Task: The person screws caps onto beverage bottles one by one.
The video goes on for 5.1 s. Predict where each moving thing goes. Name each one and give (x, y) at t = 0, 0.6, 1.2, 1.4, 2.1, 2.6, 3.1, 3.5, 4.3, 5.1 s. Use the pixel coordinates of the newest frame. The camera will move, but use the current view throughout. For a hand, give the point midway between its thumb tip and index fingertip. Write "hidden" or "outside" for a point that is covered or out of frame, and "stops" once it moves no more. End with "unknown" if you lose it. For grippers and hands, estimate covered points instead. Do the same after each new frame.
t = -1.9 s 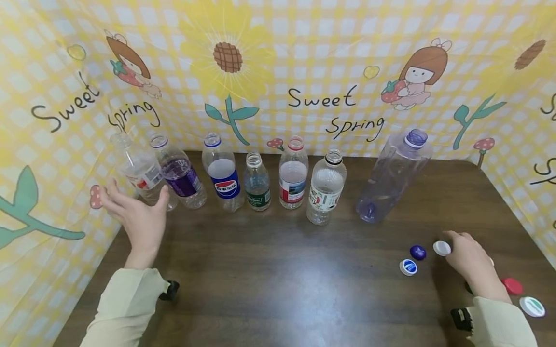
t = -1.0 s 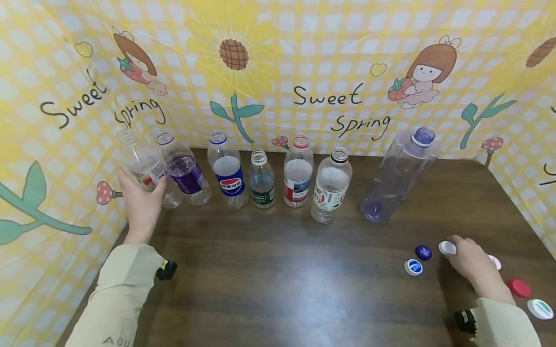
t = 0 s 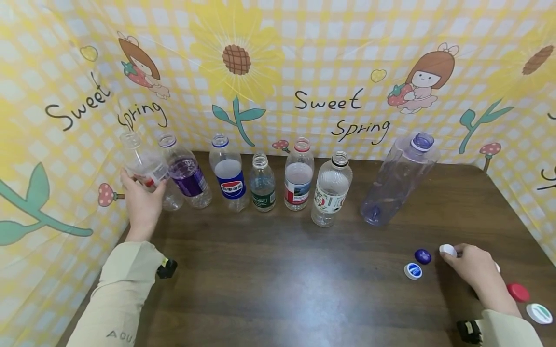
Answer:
clear bottle with red and white label: (152, 173) (151, 173) (142, 182) (142, 187) (183, 192) (257, 208) (292, 211) (307, 214) (318, 215) (320, 219)
white bottle cap: (447, 251) (448, 247) (446, 231) (445, 228) (440, 214) (423, 206) (396, 200) (378, 194) (355, 179) (334, 182)
left hand: (137, 173) (140, 170) (135, 179) (135, 184) (173, 194) (243, 207) (279, 209) (292, 212) (304, 214) (309, 217)
right hand: (437, 250) (437, 243) (433, 230) (432, 227) (427, 212) (409, 204) (383, 199) (366, 191) (341, 176) (321, 181)

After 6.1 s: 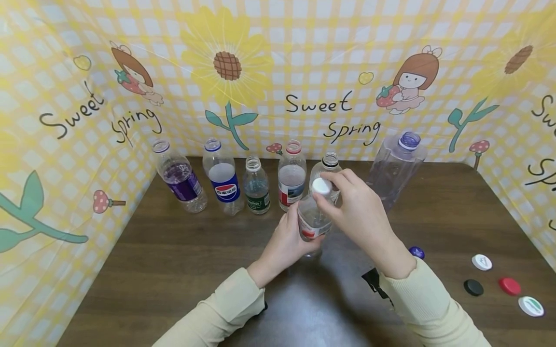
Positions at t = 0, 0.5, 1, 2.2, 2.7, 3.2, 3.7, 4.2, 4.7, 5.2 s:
clear bottle with red and white label: (314, 220) (314, 220) (316, 220) (316, 219) (316, 219) (316, 219) (317, 217) (304, 212) (236, 200) (171, 198)
white bottle cap: (322, 186) (322, 187) (323, 187) (323, 186) (323, 186) (322, 187) (325, 186) (309, 180) (227, 165) (150, 160)
left hand: (304, 218) (304, 219) (304, 218) (304, 218) (305, 218) (304, 218) (305, 218) (293, 213) (230, 208) (167, 202)
right hand: (309, 186) (308, 187) (311, 186) (308, 186) (309, 187) (308, 186) (318, 185) (349, 206) (389, 220) (408, 243)

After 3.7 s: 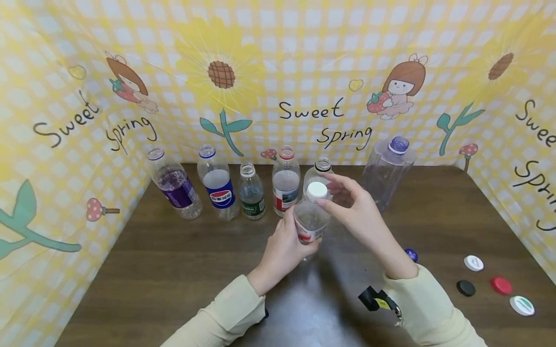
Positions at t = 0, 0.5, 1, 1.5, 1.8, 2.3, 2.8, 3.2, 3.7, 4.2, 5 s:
clear bottle with red and white label: (311, 221) (298, 216) (230, 205) (166, 204) (141, 205) (127, 207) (128, 203) stops
white bottle cap: (317, 190) (302, 184) (221, 170) (145, 167) (115, 170) (98, 174) (99, 172) (103, 169) stops
left hand: (299, 222) (287, 217) (224, 213) (161, 208) (137, 210) (114, 206) (120, 205) (122, 202) (107, 200) (128, 186) (148, 166)
right hand: (311, 189) (342, 209) (381, 222) (402, 245) (400, 253) (396, 255) (397, 254) (397, 255) (398, 254) (399, 251) (400, 245)

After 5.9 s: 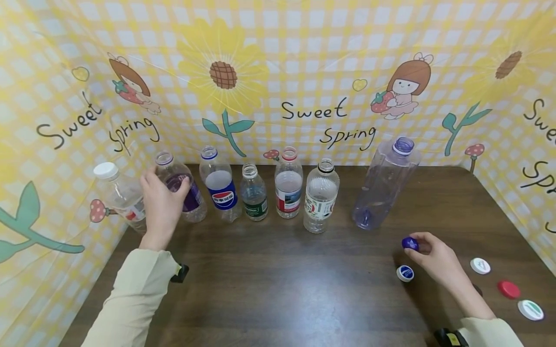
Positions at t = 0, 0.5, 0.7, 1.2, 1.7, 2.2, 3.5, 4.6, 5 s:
bottle with purple label: (182, 190) (182, 197) (180, 203) (198, 213) (230, 220) (261, 225) (297, 231) (303, 231) (303, 232)
purple bottle cap: (410, 244) (409, 238) (408, 235) (402, 230) (394, 225) (377, 219) (320, 195) (307, 200) (307, 200)
left hand: (164, 171) (162, 179) (161, 185) (181, 197) (213, 204) (249, 209) (289, 217) (297, 219) (297, 220)
right hand: (397, 243) (395, 237) (394, 234) (389, 228) (380, 223) (363, 217) (307, 193) (294, 200) (294, 200)

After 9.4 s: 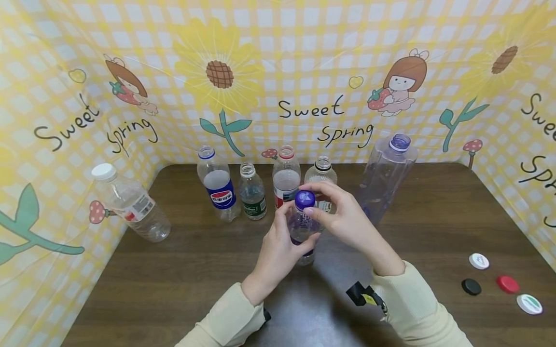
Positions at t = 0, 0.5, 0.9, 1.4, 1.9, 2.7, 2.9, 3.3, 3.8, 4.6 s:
bottle with purple label: (302, 229) (303, 229) (302, 229) (303, 230) (305, 230) (304, 229) (304, 229) (304, 229) (304, 230) (263, 219)
purple bottle cap: (305, 199) (305, 199) (305, 198) (305, 198) (306, 199) (306, 199) (307, 198) (306, 199) (303, 198) (251, 187)
left hand: (295, 219) (296, 218) (295, 217) (296, 217) (297, 217) (298, 217) (299, 217) (297, 217) (295, 216) (249, 205)
right hand: (293, 198) (291, 198) (292, 197) (292, 198) (293, 199) (293, 199) (293, 199) (293, 198) (308, 196) (351, 219)

